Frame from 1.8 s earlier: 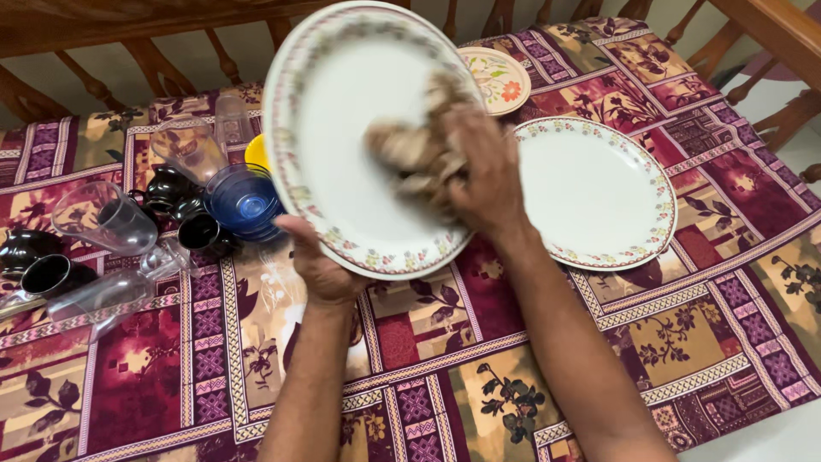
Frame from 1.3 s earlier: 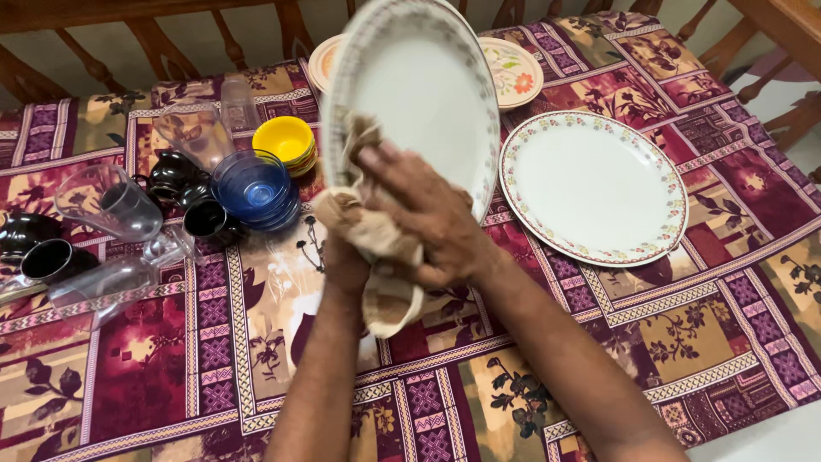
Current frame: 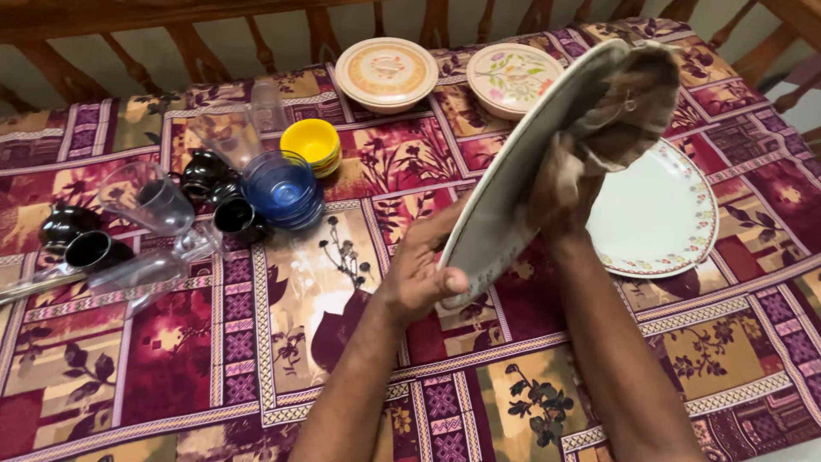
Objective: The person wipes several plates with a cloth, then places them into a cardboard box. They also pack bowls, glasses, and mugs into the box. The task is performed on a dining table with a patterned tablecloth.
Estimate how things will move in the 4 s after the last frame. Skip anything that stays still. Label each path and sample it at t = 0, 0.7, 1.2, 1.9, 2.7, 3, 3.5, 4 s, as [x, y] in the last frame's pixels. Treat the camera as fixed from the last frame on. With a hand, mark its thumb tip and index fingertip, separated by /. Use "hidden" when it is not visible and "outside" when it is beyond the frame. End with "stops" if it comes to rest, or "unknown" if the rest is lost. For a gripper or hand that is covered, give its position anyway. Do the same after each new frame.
round white plate with floral rim: [532, 173] [491, 164] [353, 101] [462, 149] [428, 167] [409, 173] [418, 198] [417, 256]
beige and brown cloth: [609, 122] [543, 121] [395, 236] [610, 155] [354, 171] [452, 111] [519, 150] [503, 183]
oval white plate with floral rim: [629, 203] [629, 203] [629, 203] [629, 203] [629, 203] [629, 203] [629, 203] [653, 195]
left hand: [457, 281]/[479, 201] [441, 254]/[458, 207] [321, 229]/[353, 188] [336, 181]/[367, 152] [325, 200]/[343, 183] [340, 184]/[362, 174] [283, 193]/[333, 183] [347, 215]/[361, 198]
right hand: [535, 151]/[548, 113] [525, 120]/[596, 79] [393, 264]/[391, 183] [605, 104]/[611, 73] [369, 180]/[356, 116] [458, 119]/[476, 104] [516, 142]/[510, 121] [519, 186]/[514, 159]

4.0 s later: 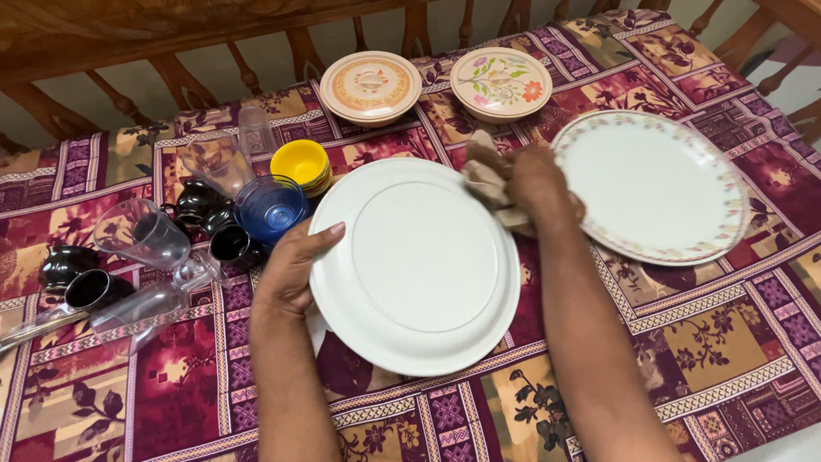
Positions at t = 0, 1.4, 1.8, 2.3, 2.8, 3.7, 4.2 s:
round white plate with floral rim: [414, 266] [445, 256] [447, 257] [445, 256] [439, 255] [440, 259] [449, 259]
beige and brown cloth: [498, 184] [420, 212] [425, 226] [454, 181] [428, 240] [460, 252] [393, 226]
left hand: [341, 230]/[355, 211] [376, 226]/[376, 210] [374, 228]/[375, 211] [358, 214]/[372, 212] [321, 199]/[377, 204] [325, 210]/[372, 209] [312, 208]/[374, 201]
right hand: [514, 185]/[508, 159] [404, 222]/[395, 214] [402, 234]/[398, 227] [420, 170]/[421, 172] [434, 270]/[387, 224] [446, 253]/[430, 229] [366, 246]/[360, 212]

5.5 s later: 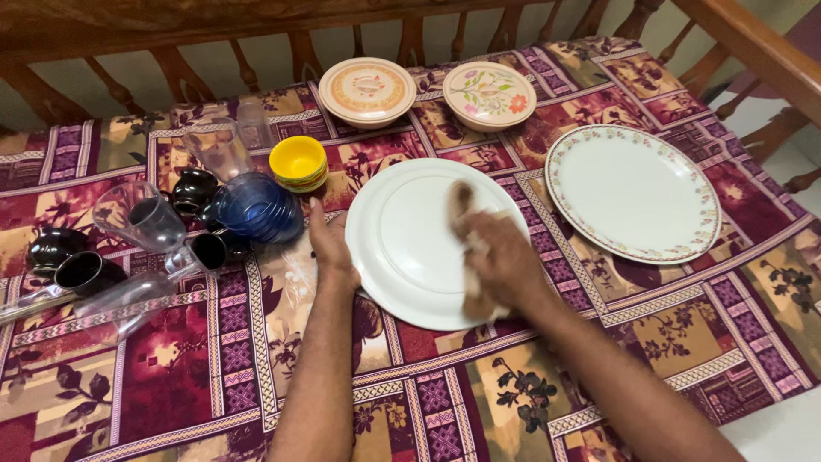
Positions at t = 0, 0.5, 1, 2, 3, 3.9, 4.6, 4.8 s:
round white plate with floral rim: [437, 244] [437, 242] [437, 234] [470, 174] [454, 235] [444, 227] [441, 225] [437, 225]
beige and brown cloth: [475, 250] [377, 226] [488, 233] [445, 168] [421, 191] [377, 221] [421, 176] [387, 240]
left hand: [311, 201]/[374, 203] [313, 204]/[352, 200] [353, 204]/[366, 205] [358, 183]/[407, 161] [353, 194]/[383, 193] [313, 204]/[354, 195] [336, 199]/[370, 212] [299, 206]/[342, 194]
right hand: [471, 253]/[464, 224] [361, 228]/[350, 211] [486, 239]/[482, 202] [450, 217]/[441, 162] [390, 210]/[383, 186] [352, 231]/[346, 190] [391, 177]/[396, 145] [365, 254]/[353, 217]

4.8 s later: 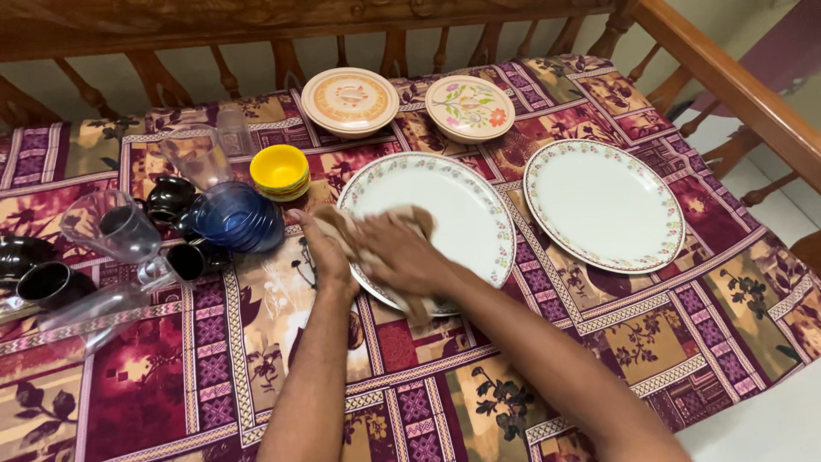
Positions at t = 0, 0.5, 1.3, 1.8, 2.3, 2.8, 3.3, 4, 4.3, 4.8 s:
round white plate with floral rim: [426, 234] [432, 228] [446, 224] [446, 224] [439, 230] [430, 229] [444, 229] [436, 227] stops
beige and brown cloth: [378, 250] [465, 182] [407, 195] [495, 210] [484, 218] [418, 248] [442, 186] [460, 188] [399, 265] [475, 192]
left hand: [291, 215]/[332, 203] [338, 202]/[363, 225] [559, 435]/[541, 288] [558, 372]/[533, 282] [376, 231]/[346, 223] [348, 210]/[353, 208] [357, 208]/[385, 205] [346, 208]/[369, 211] [312, 217]/[362, 199] [346, 205]/[370, 209]
right hand: [357, 264]/[345, 227] [440, 175]/[442, 154] [390, 197]/[383, 195] [469, 212]/[466, 178] [466, 213]/[456, 196] [401, 262]/[381, 234] [412, 184]/[414, 154] [427, 179]/[431, 151] [371, 270]/[348, 239] [439, 180]/[446, 155]

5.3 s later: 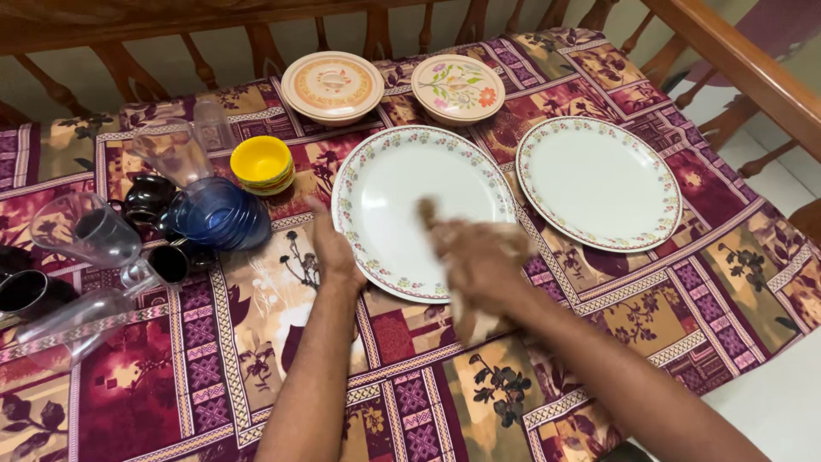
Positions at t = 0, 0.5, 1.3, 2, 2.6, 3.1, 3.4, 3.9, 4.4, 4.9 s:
round white plate with floral rim: [425, 214] [432, 213] [435, 210] [382, 118] [386, 150] [286, 96] [333, 105] [328, 87] [451, 152] [321, 111]
beige and brown cloth: [472, 263] [383, 224] [388, 197] [489, 130] [499, 140] [383, 216] [468, 157] [416, 197] [494, 129] [440, 152]
left hand: [302, 198]/[354, 188] [305, 208]/[339, 187] [320, 197]/[361, 201] [313, 213]/[334, 202] [308, 176]/[318, 164] [291, 215]/[307, 194] [280, 179]/[296, 148] [337, 200]/[357, 215] [409, 223]/[412, 234] [257, 228]/[242, 192]
right hand: [443, 260]/[442, 251] [356, 223]/[333, 186] [354, 203]/[336, 161] [495, 107]/[494, 91] [497, 132]/[502, 82] [406, 181]/[419, 159] [462, 137]/[467, 97] [424, 168]/[429, 157] [474, 130]/[513, 76] [443, 158]/[444, 104]

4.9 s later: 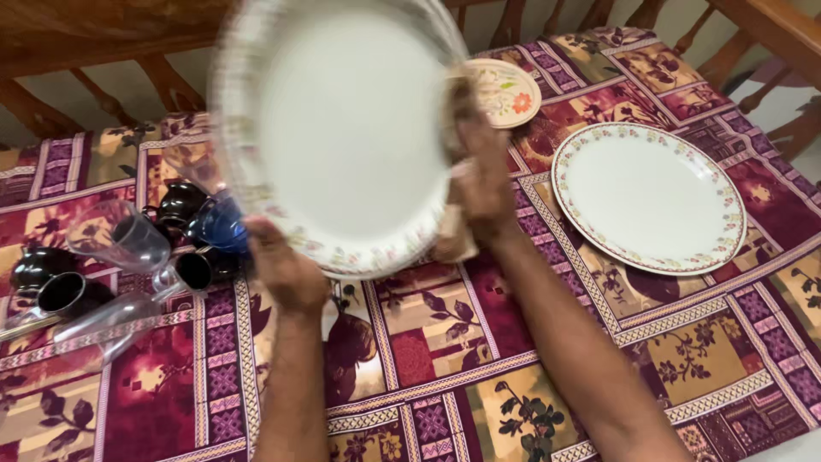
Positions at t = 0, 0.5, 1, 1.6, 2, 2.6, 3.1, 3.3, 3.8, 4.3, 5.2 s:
round white plate with floral rim: [344, 126] [458, 165] [420, 151] [394, 154] [440, 183] [389, 139] [413, 155] [369, 118] [420, 114] [415, 168] [343, 122]
beige and brown cloth: [459, 167] [438, 202] [475, 169] [391, 242] [504, 159] [466, 180] [415, 235] [389, 197] [572, 171] [446, 155] [397, 199]
left hand: [278, 237]/[266, 202] [393, 237]/[403, 229] [355, 211]/[373, 237] [306, 206]/[362, 209] [362, 227]/[382, 242] [327, 225]/[343, 229] [354, 210]/[374, 227] [300, 205]/[324, 176] [318, 192]/[284, 157] [333, 201]/[354, 182] [272, 213]/[302, 192]
right hand: [462, 172]/[465, 119] [420, 239]/[430, 146] [468, 170]/[489, 117] [378, 280]/[351, 227] [499, 152]/[526, 101] [454, 177]/[472, 126] [387, 302]/[373, 202] [370, 257]/[365, 214] [565, 116]/[567, 87] [412, 226]/[403, 180] [382, 257]/[361, 205]

